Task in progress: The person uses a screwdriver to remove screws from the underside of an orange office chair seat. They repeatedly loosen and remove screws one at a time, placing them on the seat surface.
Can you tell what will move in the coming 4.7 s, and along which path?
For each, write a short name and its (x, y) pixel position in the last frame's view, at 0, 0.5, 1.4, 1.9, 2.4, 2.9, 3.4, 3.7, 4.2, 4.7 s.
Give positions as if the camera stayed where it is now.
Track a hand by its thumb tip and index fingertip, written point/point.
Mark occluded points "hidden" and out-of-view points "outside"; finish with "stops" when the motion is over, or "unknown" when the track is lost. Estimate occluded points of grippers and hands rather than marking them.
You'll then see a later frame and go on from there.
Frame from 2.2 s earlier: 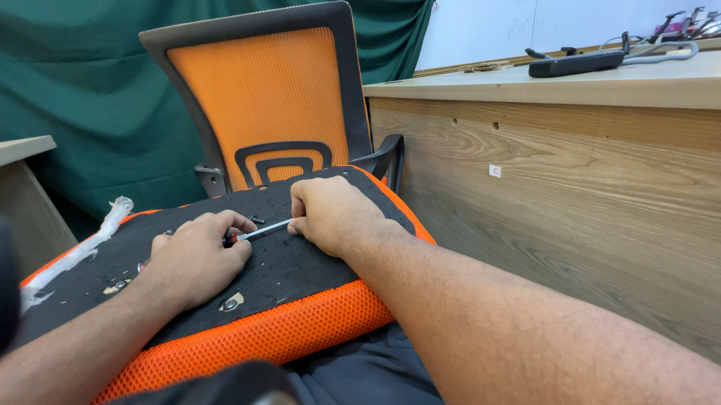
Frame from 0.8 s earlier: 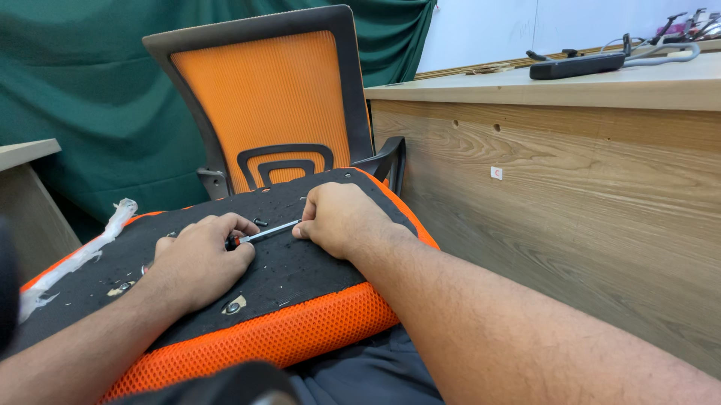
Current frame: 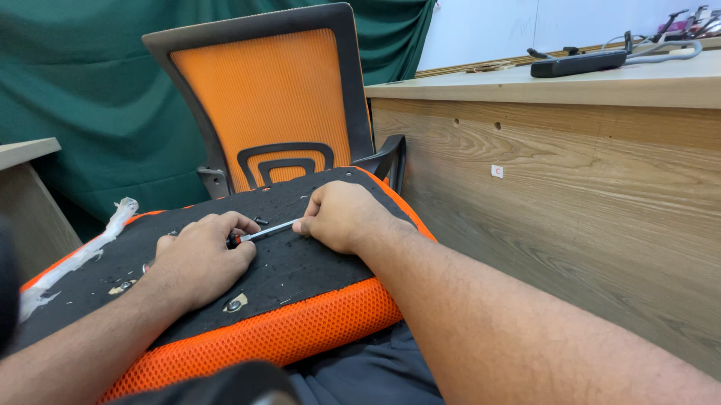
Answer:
right hand: (298, 233)/(316, 233) (296, 225)/(305, 222) (301, 235)/(306, 232) (298, 221)/(300, 222) (299, 234)/(309, 231) (295, 224)/(299, 221) (302, 235)/(319, 235) (301, 232)/(314, 232) (291, 228)/(295, 223) (301, 238)/(310, 235)

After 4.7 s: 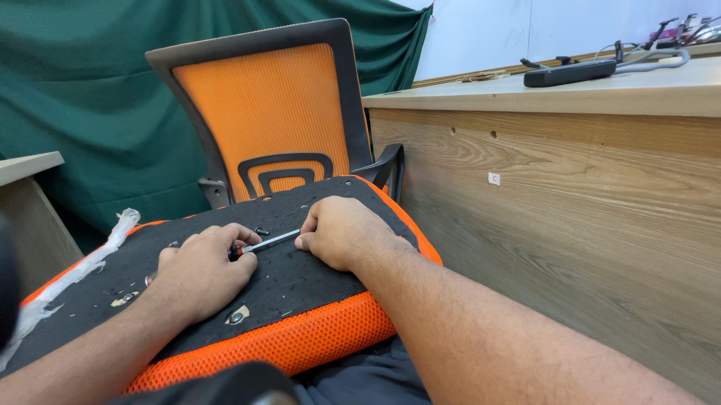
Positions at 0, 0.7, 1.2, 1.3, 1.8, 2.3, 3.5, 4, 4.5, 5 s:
right hand: (303, 247)/(312, 243) (300, 243)/(315, 238) (301, 246)/(297, 243) (300, 245)/(307, 240) (302, 245)/(300, 242) (295, 236)/(320, 230) (299, 222)/(321, 231) (285, 232)/(308, 234) (303, 240)/(322, 242) (298, 240)/(308, 233)

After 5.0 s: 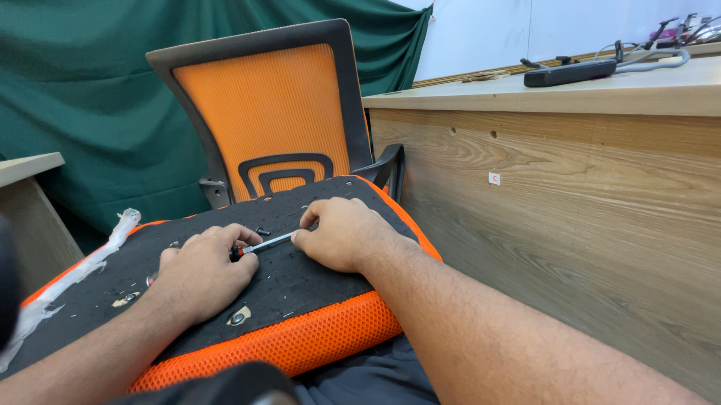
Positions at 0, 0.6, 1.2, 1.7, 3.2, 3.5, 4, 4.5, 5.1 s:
red and black screwdriver: (240, 251) (240, 251) (239, 250) (243, 248) (299, 151) (301, 152) (297, 154) (286, 155) (299, 156)
left hand: (251, 263)/(253, 247) (250, 263)/(252, 247) (250, 261)/(252, 244) (260, 254)/(263, 243) (309, 245)/(300, 245) stops
right hand: (298, 240)/(309, 232) (296, 238)/(315, 235) (297, 230)/(318, 231) (290, 240)/(283, 207) (297, 188)/(296, 192) (297, 191)/(290, 186) (293, 201)/(297, 203) (297, 212)/(302, 211) (299, 193)/(290, 190)

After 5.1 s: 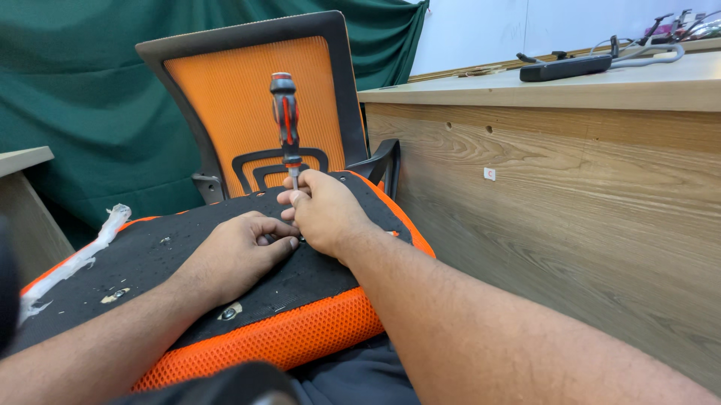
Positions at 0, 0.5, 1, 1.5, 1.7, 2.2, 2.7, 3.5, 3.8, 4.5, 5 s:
left hand: (297, 245)/(293, 240) (297, 243)/(293, 240) (294, 245)/(293, 238) (297, 234)/(280, 249) (285, 233)/(264, 252) (278, 238)/(259, 255) (293, 244)/(289, 242) (290, 244)/(294, 237) (289, 245)/(293, 238) stops
right hand: (290, 191)/(281, 187) (290, 189)/(278, 183) (288, 200)/(291, 200) (285, 200)/(287, 201) (285, 198)/(286, 197) (290, 203)/(297, 208) (290, 195)/(287, 196) (293, 190)/(287, 191) (294, 193)/(292, 201) (276, 200)/(279, 199) (281, 197)/(283, 197)

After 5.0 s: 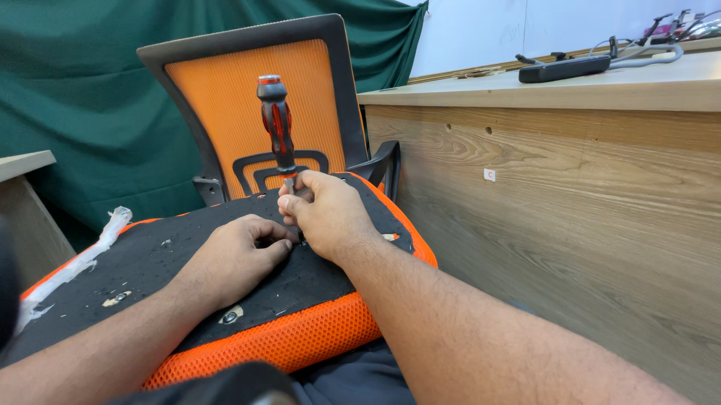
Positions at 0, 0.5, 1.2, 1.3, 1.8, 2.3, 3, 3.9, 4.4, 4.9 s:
red and black screwdriver: (285, 158) (283, 157) (284, 159) (274, 160) (272, 161) (275, 156) (284, 155) (319, 156) (309, 157) (261, 176)
orange seat cushion with black underside: (230, 280) (230, 280) (230, 280) (230, 280) (230, 280) (230, 280) (230, 280) (230, 280) (230, 280) (265, 279)
left hand: (289, 247)/(289, 242) (290, 248)/(294, 242) (288, 248)/(293, 241) (291, 247)/(293, 242) (301, 240)/(291, 236) (308, 242)/(291, 251) (308, 243)/(294, 248) (312, 242)/(303, 244) (267, 251)/(266, 245) (148, 264)/(111, 259)
right hand: (282, 200)/(285, 200) (282, 200)/(285, 202) (287, 193)/(282, 201) (286, 196)/(283, 201) (281, 200)/(288, 201) (266, 164)/(266, 152) (275, 157)/(271, 150) (293, 112)/(300, 132) (289, 148)/(300, 154) (247, 151)/(261, 166)

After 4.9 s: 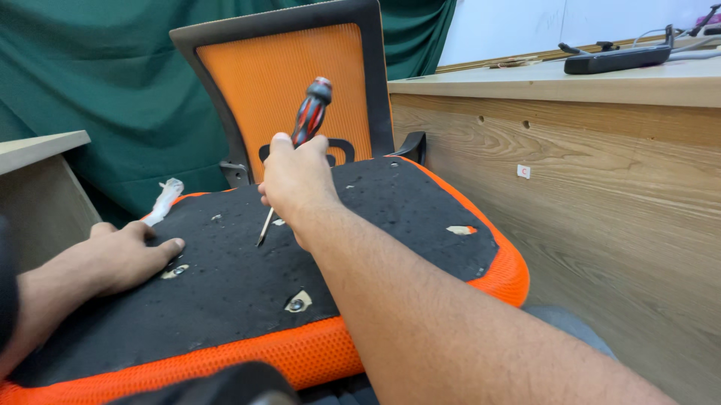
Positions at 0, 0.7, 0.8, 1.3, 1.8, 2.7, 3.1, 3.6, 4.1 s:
red and black screwdriver: (293, 160) (222, 162) (217, 161) (200, 162) (193, 167) (175, 166) (173, 166) (190, 160) (229, 154)
orange seat cushion with black underside: (291, 264) (317, 245) (321, 247) (321, 247) (321, 247) (321, 247) (321, 247) (321, 247) (306, 252)
left hand: (179, 242)/(145, 236) (201, 251)/(194, 251) (206, 252)/(203, 248) (205, 253)/(195, 250) (201, 256)/(187, 254) (203, 256)/(185, 261) (202, 256)/(185, 260) (206, 256)/(186, 267) (202, 267)/(189, 274)
right hand: (280, 133)/(292, 150) (198, 147)/(219, 157) (198, 149)/(214, 155) (172, 149)/(190, 152) (179, 188)/(178, 191) (174, 218)/(192, 214) (169, 220)/(191, 218) (185, 206)/(191, 209) (209, 190)/(210, 193)

